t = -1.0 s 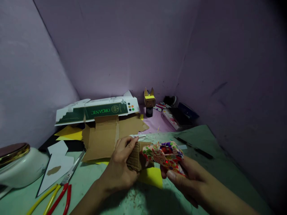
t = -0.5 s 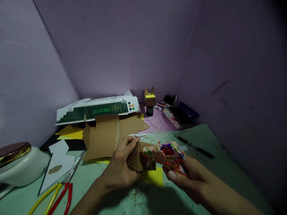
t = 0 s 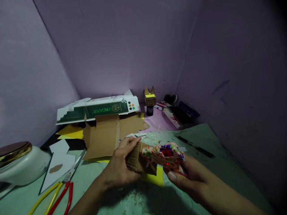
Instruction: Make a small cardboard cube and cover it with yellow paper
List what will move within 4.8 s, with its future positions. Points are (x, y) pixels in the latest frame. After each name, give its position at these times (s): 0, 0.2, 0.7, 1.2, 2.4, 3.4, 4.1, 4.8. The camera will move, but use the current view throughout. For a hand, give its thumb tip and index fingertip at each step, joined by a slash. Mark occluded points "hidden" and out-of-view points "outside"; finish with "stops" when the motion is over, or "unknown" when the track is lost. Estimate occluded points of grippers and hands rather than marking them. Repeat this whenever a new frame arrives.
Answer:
small cardboard cube: (139, 159) (139, 160) (138, 160) (144, 152) (145, 151) (156, 158) (155, 167) (157, 168)
floral patterned glue gun: (165, 156) (165, 157) (166, 158) (196, 153) (194, 153) (198, 157) stops
left hand: (143, 173)/(145, 139) (144, 177)/(145, 138) (138, 175)/(141, 138) (141, 166)/(138, 135) (143, 162)/(135, 135) (139, 158)/(140, 139) (144, 165)/(146, 148) (146, 165)/(144, 147)
right hand: (162, 170)/(151, 156) (162, 170)/(150, 156) (166, 171)/(155, 160) (199, 158)/(196, 162) (199, 154)/(199, 166) (165, 158)/(157, 140) (161, 166)/(155, 146) (155, 172)/(155, 148)

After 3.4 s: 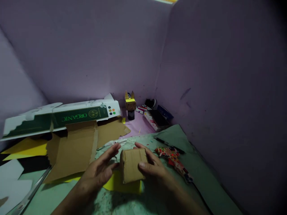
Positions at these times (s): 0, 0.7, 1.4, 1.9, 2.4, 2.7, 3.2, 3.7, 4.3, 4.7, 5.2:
small cardboard cube: (133, 165) (132, 175) (134, 176) (133, 177) (133, 177) (134, 176) (128, 180) (119, 176) (113, 170) (111, 165) (115, 166)
floral patterned glue gun: (171, 156) (171, 156) (171, 156) (171, 156) (171, 156) (171, 156) (171, 156) (171, 156) (171, 156) (171, 155) (163, 159)
left hand: (114, 169)/(118, 147) (120, 176)/(124, 155) (121, 176)/(123, 154) (121, 176)/(123, 154) (122, 176)/(123, 152) (123, 177)/(124, 152) (118, 186)/(128, 153) (105, 176)/(125, 154) (95, 171)/(116, 153) (94, 166)/(113, 149) (101, 166)/(115, 155)
right hand: (140, 165)/(136, 146) (137, 174)/(133, 152) (130, 181)/(133, 155) (131, 182)/(133, 154) (131, 181)/(134, 153) (133, 181)/(135, 152) (129, 186)/(130, 152) (112, 179)/(127, 147) (135, 166)/(142, 140) (172, 164)/(174, 163) (160, 182)/(150, 164)

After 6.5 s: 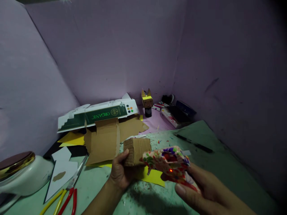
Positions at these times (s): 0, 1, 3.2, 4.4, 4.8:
small cardboard cube: (137, 152) (136, 155) (142, 163) (151, 177) (152, 179)
floral patterned glue gun: (170, 162) (161, 156) (203, 159) stops
left hand: (130, 151)/(137, 143) (131, 151)/(136, 148) (134, 150)/(155, 161) (150, 195)/(145, 161) (155, 199)/(147, 164)
right hand: (170, 182)/(156, 158) (161, 178)/(149, 152) unknown

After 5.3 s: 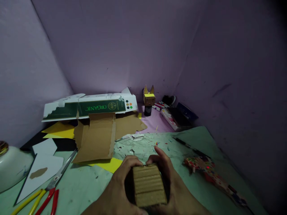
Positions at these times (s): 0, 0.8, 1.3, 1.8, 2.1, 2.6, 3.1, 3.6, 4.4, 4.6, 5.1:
small cardboard cube: (149, 186) (149, 186) (149, 186) (149, 185) (146, 157) (143, 151) stops
left hand: outside/(144, 170) outside/(144, 171) outside/(144, 171) (146, 214)/(144, 170) (144, 178)/(141, 145) (142, 167)/(139, 141) stops
right hand: (148, 210)/(154, 149) (148, 210)/(154, 149) (148, 209)/(154, 149) (149, 208)/(154, 149) (146, 178)/(151, 128) (143, 170)/(147, 128) (144, 170)/(147, 129) stops

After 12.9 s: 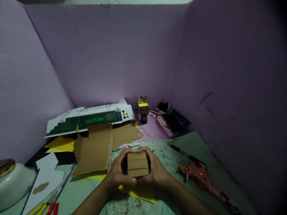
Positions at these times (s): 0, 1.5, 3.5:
small cardboard cube: (138, 165) (137, 162) (143, 174)
scissors with red and yellow handles: (52, 199) (52, 199) (91, 195)
left hand: (135, 184)/(135, 153) (136, 178)/(135, 152) (79, 213)/(91, 186)
right hand: (138, 182)/(138, 155) (136, 180)/(138, 150) (151, 199)/(142, 153)

